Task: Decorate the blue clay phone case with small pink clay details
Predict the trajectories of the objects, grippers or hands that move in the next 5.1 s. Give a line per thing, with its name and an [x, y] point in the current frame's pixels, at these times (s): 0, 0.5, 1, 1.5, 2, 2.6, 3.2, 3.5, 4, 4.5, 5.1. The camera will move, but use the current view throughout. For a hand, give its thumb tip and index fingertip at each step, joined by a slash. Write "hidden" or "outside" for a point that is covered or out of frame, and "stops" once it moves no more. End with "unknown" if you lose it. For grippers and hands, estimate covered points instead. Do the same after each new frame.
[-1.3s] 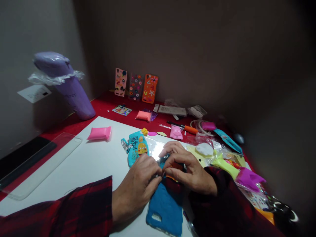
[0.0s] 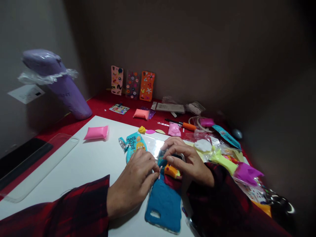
left hand: [157, 171]/[159, 178] [158, 170]/[159, 176] [157, 171]/[158, 176] [158, 172]/[158, 177] [158, 172]/[158, 178] [157, 174]/[157, 177] [154, 174]/[163, 177] [155, 177]/[164, 180] [156, 176]/[163, 179] stops
right hand: [167, 158]/[165, 161] [167, 158]/[165, 161] [167, 158]/[164, 161] [167, 158]/[165, 162] [164, 165]/[163, 166] [163, 167]/[163, 170] [163, 165]/[163, 169] [163, 166]/[163, 168] [164, 163]/[161, 166] [166, 159]/[164, 163] [165, 162]/[165, 165]

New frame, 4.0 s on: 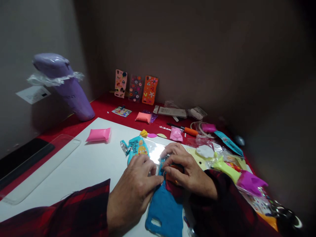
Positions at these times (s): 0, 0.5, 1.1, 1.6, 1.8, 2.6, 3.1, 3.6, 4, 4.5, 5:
left hand: [158, 182]/[165, 185] [158, 180]/[164, 181] [159, 180]/[166, 180] [158, 180]/[166, 179] [158, 180]/[165, 179] [163, 170]/[167, 172] [166, 170]/[166, 172] [166, 170]/[167, 173] [166, 168]/[166, 172] [164, 167]/[168, 169] [165, 169]/[165, 172]
right hand: [166, 168]/[164, 172] [169, 164]/[166, 169] [167, 167]/[167, 171] [168, 168]/[167, 171] [167, 166]/[167, 170] [273, 236]/outside outside outside outside [260, 209]/[246, 203] [241, 195]/[236, 195]

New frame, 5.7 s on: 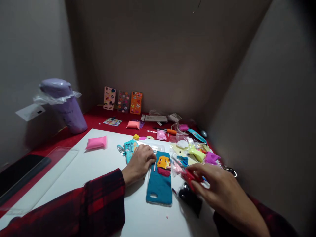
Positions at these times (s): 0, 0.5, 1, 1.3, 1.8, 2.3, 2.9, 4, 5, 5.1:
red-handled scissors: [187, 174] [167, 179] [164, 177] [164, 177] [163, 177] [162, 177] [163, 177] [189, 160] stops
left hand: [155, 159]/[155, 161] [155, 159]/[156, 162] [155, 159]/[156, 162] [155, 159]/[156, 163] [155, 159]/[156, 163] [155, 159]/[155, 163] [155, 160]/[155, 164] [148, 165]/[155, 166] [153, 163]/[156, 167] [153, 162]/[156, 166]
right hand: [196, 176]/[190, 171] [176, 186]/[174, 187] [172, 183]/[173, 186] [172, 182]/[173, 185] [171, 182]/[173, 185] [170, 182]/[172, 185] [172, 179]/[172, 183] [189, 165]/[188, 159] [191, 165]/[190, 158] [191, 165]/[190, 158]

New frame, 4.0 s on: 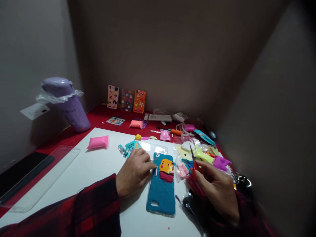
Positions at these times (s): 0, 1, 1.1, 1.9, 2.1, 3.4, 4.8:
left hand: [150, 168]/[156, 169] [155, 166]/[158, 170] [154, 166]/[157, 169] [155, 165]/[158, 169] [156, 166]/[157, 170] [156, 165]/[156, 169] [166, 191]/[163, 193]

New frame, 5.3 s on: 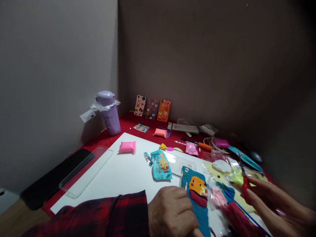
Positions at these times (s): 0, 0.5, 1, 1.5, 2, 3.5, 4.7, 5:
left hand: outside/[189, 227] [191, 195]/[196, 196] [174, 164]/[179, 165] [186, 179]/[193, 182] [184, 179]/[190, 184] [184, 181]/[190, 186] [182, 184]/[190, 187] [187, 184]/[192, 186]

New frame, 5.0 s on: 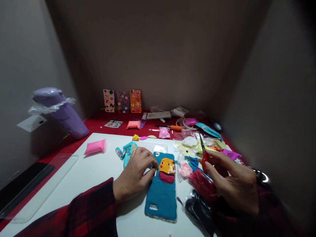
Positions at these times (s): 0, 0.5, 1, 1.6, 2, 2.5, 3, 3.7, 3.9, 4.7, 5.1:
turquoise snack packet: [129, 151] [129, 151] [129, 151] [129, 151] [129, 151] [129, 151] [129, 151] [129, 151] [129, 151] [127, 150] [118, 152]
left hand: [154, 168]/[158, 169] [153, 167]/[156, 171] [153, 169]/[154, 173] [152, 171]/[156, 171] [153, 173]/[158, 173] [152, 174]/[156, 174] [152, 174]/[157, 174] [133, 149]/[137, 152] [109, 137]/[112, 134] [122, 156]/[129, 155] [117, 153]/[124, 150]

